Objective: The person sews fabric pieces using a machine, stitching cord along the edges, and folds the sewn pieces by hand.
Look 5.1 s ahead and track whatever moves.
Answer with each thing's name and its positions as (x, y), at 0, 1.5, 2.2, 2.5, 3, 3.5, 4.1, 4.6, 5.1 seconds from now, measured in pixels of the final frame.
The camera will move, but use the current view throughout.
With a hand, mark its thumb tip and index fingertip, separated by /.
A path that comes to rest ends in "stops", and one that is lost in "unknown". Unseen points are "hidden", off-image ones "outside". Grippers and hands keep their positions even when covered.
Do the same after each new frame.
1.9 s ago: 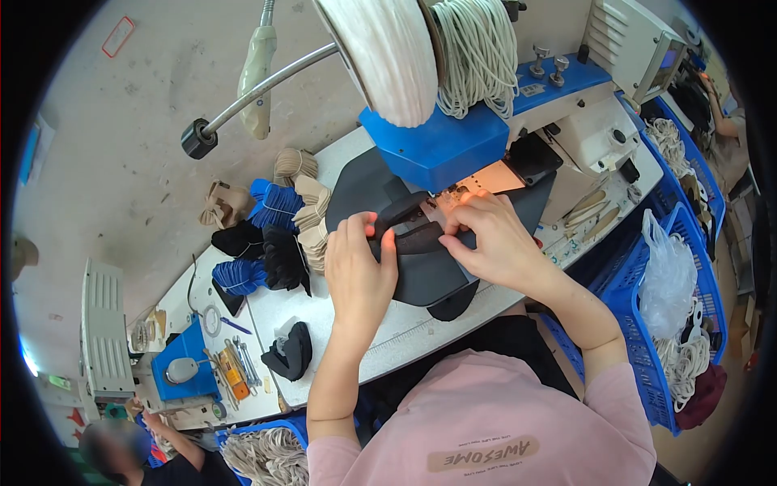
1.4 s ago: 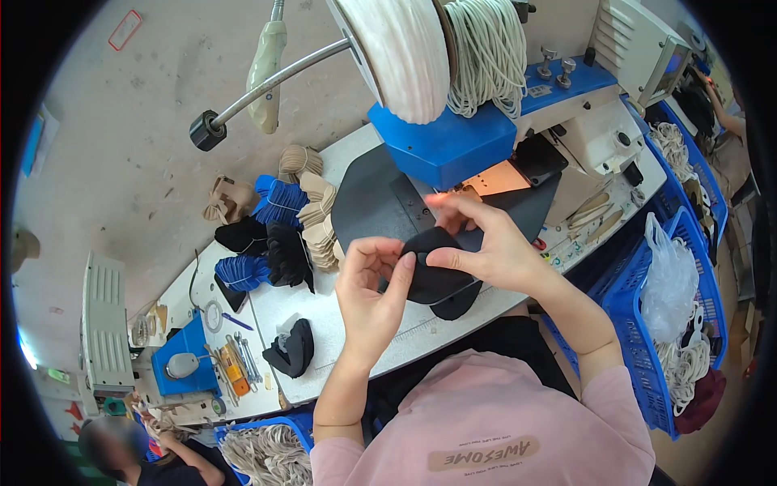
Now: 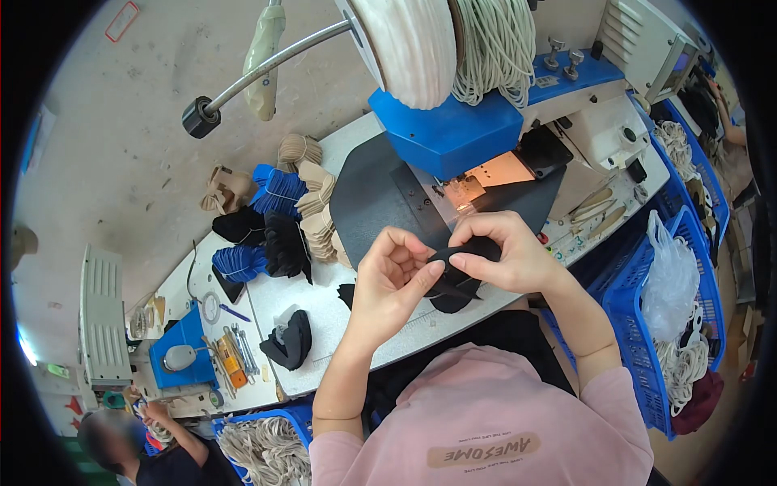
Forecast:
black fabric piece: (456, 267) (454, 275) (457, 274) (456, 272) (458, 276) (459, 276) (454, 281) (451, 283) (459, 294)
right hand: (452, 263)/(453, 255) (455, 270)/(459, 264) (458, 272)/(459, 268) (458, 269)/(461, 265) (458, 270)/(461, 267) (460, 265)/(463, 268) (453, 267)/(458, 254) (456, 269)/(461, 264) (465, 288)/(469, 277)

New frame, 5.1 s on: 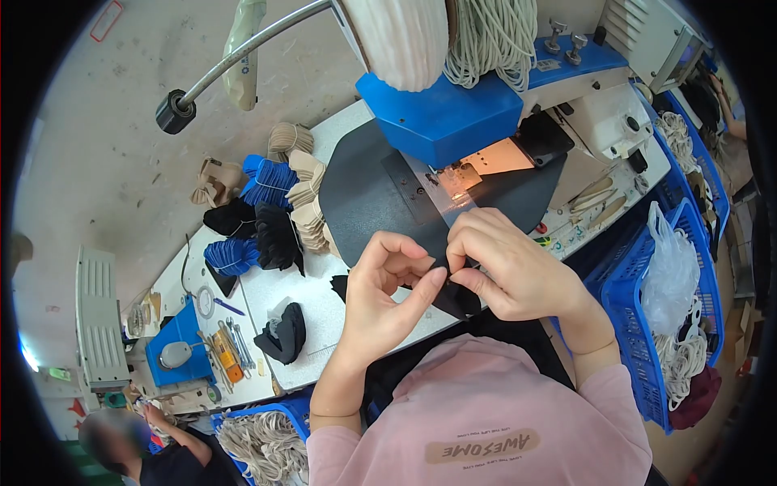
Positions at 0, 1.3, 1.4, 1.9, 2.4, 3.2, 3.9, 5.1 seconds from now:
left hand: (441, 271)/(414, 252) (432, 278)/(411, 261) (430, 279)/(407, 262) (427, 288)/(392, 269) (441, 298)/(406, 266) (439, 296)/(394, 274) (440, 297)/(401, 278) (435, 285)/(400, 268)
right hand: (460, 282)/(465, 272) (456, 282)/(453, 271) (456, 283)/(454, 276) (459, 290)/(458, 287) (460, 290)/(461, 291) (457, 301)/(459, 291) (459, 293)/(463, 290) (454, 291)/(457, 289)

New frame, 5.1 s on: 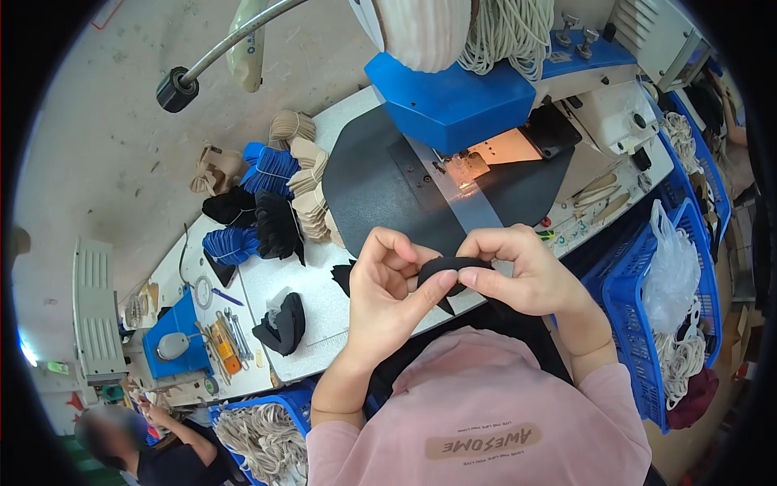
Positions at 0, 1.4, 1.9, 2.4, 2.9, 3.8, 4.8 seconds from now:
black fabric piece: (453, 269) (452, 264) (427, 233) (437, 220) (432, 185) (439, 174) (434, 168)
left hand: (444, 274)/(408, 257) (439, 262)/(397, 237) (408, 223)/(403, 215) (411, 223)/(410, 194) (447, 235)/(447, 197) (455, 210)/(452, 169) (447, 203)/(445, 169)
right hand: (463, 281)/(466, 279) (469, 274)/(475, 259) (454, 257)/(458, 244) (463, 204)/(460, 196) (471, 193)/(467, 178) (467, 180)/(465, 162) (471, 192)/(461, 172)

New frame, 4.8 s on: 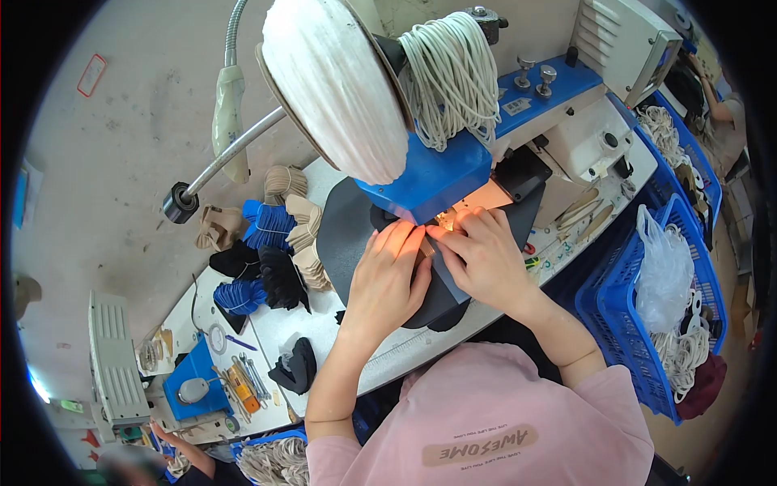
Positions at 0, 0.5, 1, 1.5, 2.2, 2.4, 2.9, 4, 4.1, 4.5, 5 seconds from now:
black fabric piece: (410, 231) (405, 228) (396, 225) (409, 237) (439, 259) (439, 258) (436, 255) (433, 244) stops
left hand: (424, 261)/(419, 231) (420, 253)/(416, 227) (408, 244)/(405, 221) (419, 276)/(419, 247) (439, 285)/(434, 255) (442, 282)/(433, 251) (448, 276)/(433, 243) (439, 264)/(428, 232) (439, 264)/(427, 233) (438, 260)/(425, 233) (433, 253)/(422, 226)
right hand: (446, 248)/(435, 231) (444, 246)/(434, 228) (447, 247)/(436, 229) (446, 257)/(438, 243) (450, 252)/(450, 237) (449, 251)/(452, 239) (449, 246)/(446, 230) (448, 237)/(445, 219) (448, 238)/(445, 221) (449, 241)/(443, 230) (447, 244)/(442, 234)

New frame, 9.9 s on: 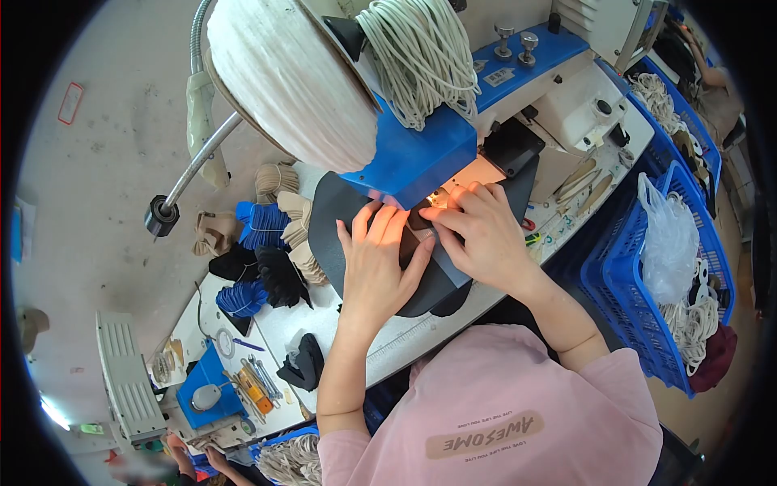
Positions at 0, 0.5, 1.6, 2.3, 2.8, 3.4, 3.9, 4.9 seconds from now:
black fabric piece: (407, 227) (400, 230) (386, 228) (397, 247) (402, 246) (411, 254) (434, 264) (425, 264)
left hand: (430, 242)/(404, 215) (424, 241)/(400, 213) (409, 231)/(391, 207) (424, 273)/(416, 244) (421, 276)/(409, 242) (429, 285)/(417, 246) (442, 297)/(424, 256) (397, 275)/(405, 245)
right hand: (441, 227)/(429, 215) (441, 229)/(428, 209) (441, 229)/(426, 209) (445, 235)/(435, 228) (449, 234)/(442, 227) (448, 235)/(444, 231) (439, 245)/(435, 232) (433, 237)/(433, 221)

